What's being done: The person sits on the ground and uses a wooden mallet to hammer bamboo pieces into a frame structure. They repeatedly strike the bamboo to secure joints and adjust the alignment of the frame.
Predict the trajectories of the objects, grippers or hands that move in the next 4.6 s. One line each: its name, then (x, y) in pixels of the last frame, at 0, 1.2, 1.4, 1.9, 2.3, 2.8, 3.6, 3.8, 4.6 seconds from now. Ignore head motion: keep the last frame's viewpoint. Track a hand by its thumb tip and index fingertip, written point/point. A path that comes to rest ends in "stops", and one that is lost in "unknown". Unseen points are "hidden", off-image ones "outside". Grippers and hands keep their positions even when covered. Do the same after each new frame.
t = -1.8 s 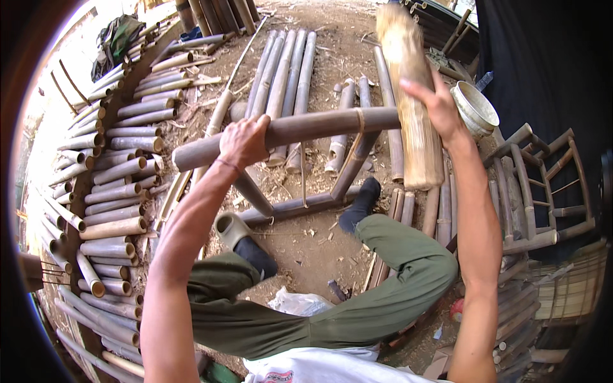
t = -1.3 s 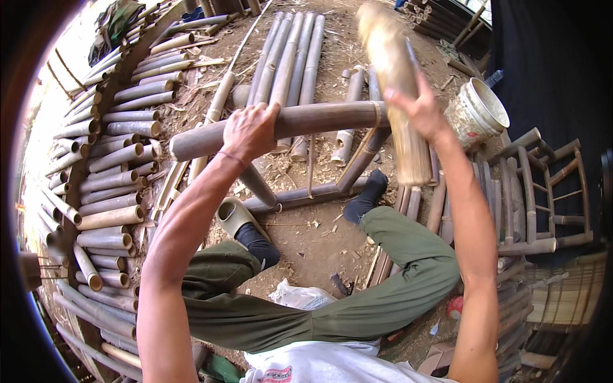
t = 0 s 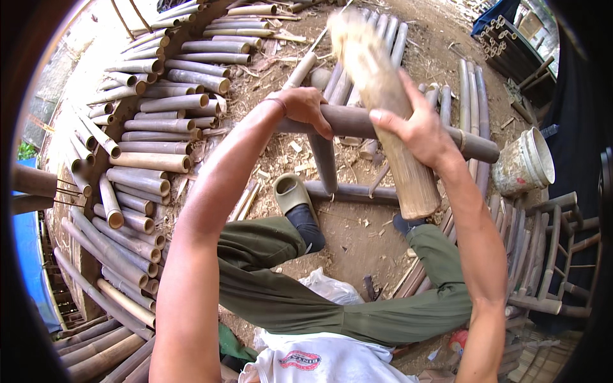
wooden mallet: (388, 113) (478, 151) (471, 163) (369, 257) stops
bamboo frame: (369, 158) (388, 158) (386, 158) (377, 156) (375, 152) (380, 148) (382, 152) (387, 168) (429, 110)
left hand: (326, 138)/(320, 120) (329, 129)/(331, 102) (330, 129)/(330, 102) (307, 127)/(314, 104) (313, 125)/(309, 99) (311, 120)/(312, 95) (310, 135)/(307, 106) (335, 165)/(330, 132) (498, 59)/(461, 55)
right hand: (372, 118)/(397, 72) (472, 139)/(476, 121) (463, 163)/(470, 144) (394, 238)/(404, 214) (462, 116)/(463, 124) (468, 113)/(463, 122) (502, 124)/(486, 118) (490, 152)/(490, 141) (407, 190)/(442, 173)

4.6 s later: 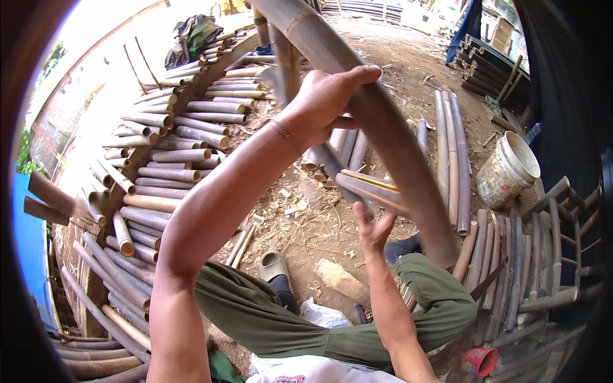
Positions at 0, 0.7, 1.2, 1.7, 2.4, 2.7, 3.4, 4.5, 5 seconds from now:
bamboo frame: (354, 134) (323, 248) (330, 242) (340, 212) (324, 213) (327, 209) stops
slotted bamboo tube: (442, 248) (442, 248) (442, 248) (442, 248) (442, 248) (442, 248) (442, 248) (432, 279) (477, 218)
left hand: (379, 73)/(365, 83) (292, 277)/(279, 264) (299, 289)/(316, 273) (312, 252)/(330, 238) (296, 254)/(307, 244) (305, 248)/(315, 236) (304, 254)/(307, 234) (331, 260)/(329, 249) (394, 217)/(410, 180)
right hand: (359, 206)/(394, 189) (375, 228)/(380, 244) (368, 242)/(391, 236) (377, 210)/(399, 204) (348, 253)/(366, 243) (350, 249)/(367, 235) (468, 314)/(476, 297) (397, 303)/(418, 299) (482, 226)/(477, 226)

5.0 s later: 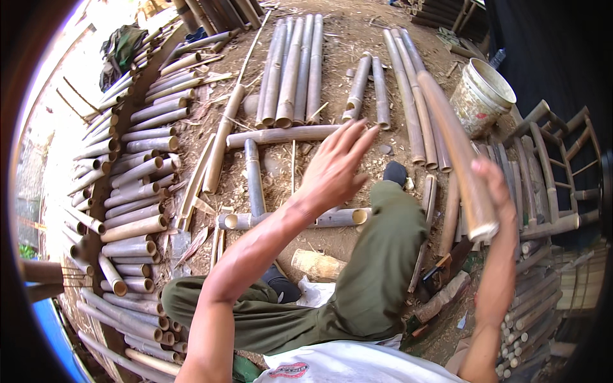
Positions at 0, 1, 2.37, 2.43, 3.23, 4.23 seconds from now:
wooden mallet: (324, 266) (338, 255) (148, 131) (147, 131) (142, 108) (309, 200)
slotted bamboo tube: (460, 153) (162, 203) (175, 197) (174, 199) (182, 196) (184, 197)
left hand: (364, 174)/(372, 127) (151, 189)/(146, 187) (185, 183)/(164, 181) (184, 184)/(162, 182) (183, 181)/(164, 178) (195, 228)/(191, 223)
right hand: (469, 163)/(462, 163) (357, 278)/(363, 253) (189, 124)/(143, 118) (182, 119)/(142, 116) (163, 91)/(150, 81) (465, 239)/(475, 236)

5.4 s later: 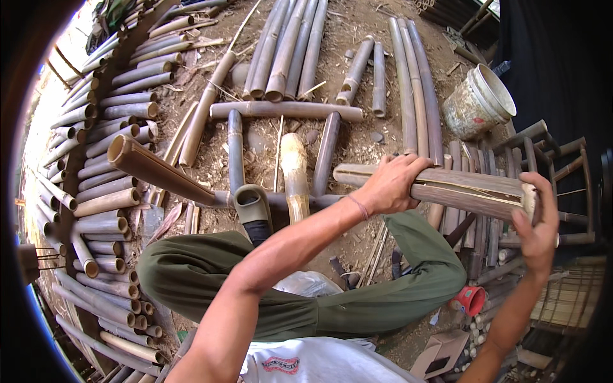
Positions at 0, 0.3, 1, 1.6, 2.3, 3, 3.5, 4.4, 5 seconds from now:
wooden mallet: (296, 179) (296, 179) (296, 179) (296, 179) (296, 179) (296, 179) (296, 179) (308, 178) (312, 180)
slotted bamboo tube: (436, 188) (412, 206) (397, 197) (379, 195) (391, 189) stops
flat bamboo slat: (188, 218) (188, 218) (188, 218) (188, 218) (194, 248) (113, 244) (228, 130) (257, 167) (253, 161)
flat bamboo slat: (195, 219) (195, 219) (195, 219) (195, 219) (195, 219) (118, 248) (239, 129) (276, 183) (276, 183)
left hand: (417, 204)/(431, 167) (411, 224)/(416, 187) (440, 199)/(430, 163) (429, 198)/(420, 162) (203, 262)/(189, 256) (116, 253)/(116, 257) (238, 127)/(237, 129) (248, 176)/(263, 172) (245, 167)/(257, 168)
right hand: (514, 214)/(522, 181) (473, 210)/(483, 190) (441, 179)/(464, 126) (410, 132)/(422, 84) (353, 238)/(352, 221) (316, 260)/(316, 241) (258, 235)/(248, 218) (309, 212)/(323, 195) (305, 218)/(324, 207)

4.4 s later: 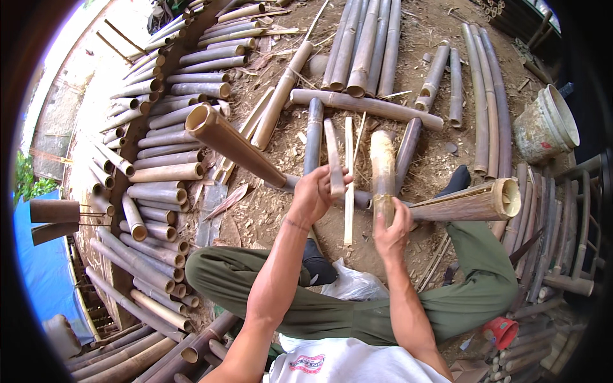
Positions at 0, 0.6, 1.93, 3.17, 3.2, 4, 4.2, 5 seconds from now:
wooden mallet: (383, 179) (384, 181) (575, 213) (492, 198) (500, 192) (518, 236) (516, 238) (518, 233)
flat bamboo slat: (334, 161) (332, 155) (345, 151) (419, 186) (421, 184) (399, 192) stops
flat bamboo slat: (349, 180) (349, 180) (349, 180) (349, 180) (349, 180) (341, 152) (338, 150) (313, 171)
left hand: (324, 169)/(339, 166) (323, 160)/(335, 163) (369, 188)/(366, 187) (392, 200)/(390, 185) (390, 201)/(387, 185) (325, 157)/(352, 165) (324, 155)/(347, 160) (309, 196)/(319, 171)
right hand: (379, 214)/(395, 199) (372, 219)/(392, 210) (504, 330)/(547, 220) (484, 294)/(535, 214) (489, 296)/(539, 216) (486, 317)/(520, 260) (485, 313)/(517, 259) (482, 316)/(513, 256)

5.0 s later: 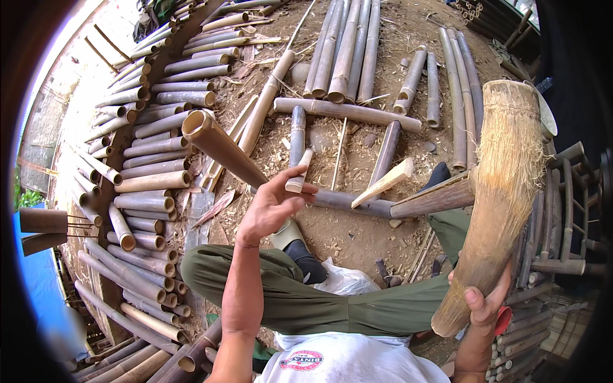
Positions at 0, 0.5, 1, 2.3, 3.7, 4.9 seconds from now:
wooden mallet: (495, 211) (488, 211) (513, 196) (366, 89) (595, 226) (441, 191)
flat bamboo slat: (300, 172) (300, 191) (247, 176) (299, 140) (288, 159) (282, 184)
left hand: (298, 194)/(306, 171) (301, 191)/(304, 187) (293, 184)/(295, 180) (309, 180)/(309, 178) (296, 133)/(297, 151) (286, 159)/(286, 176)
right hand: (472, 289)/(494, 235) (463, 291)/(486, 234) (484, 291)/(497, 231) (340, 160)/(360, 15) unknown

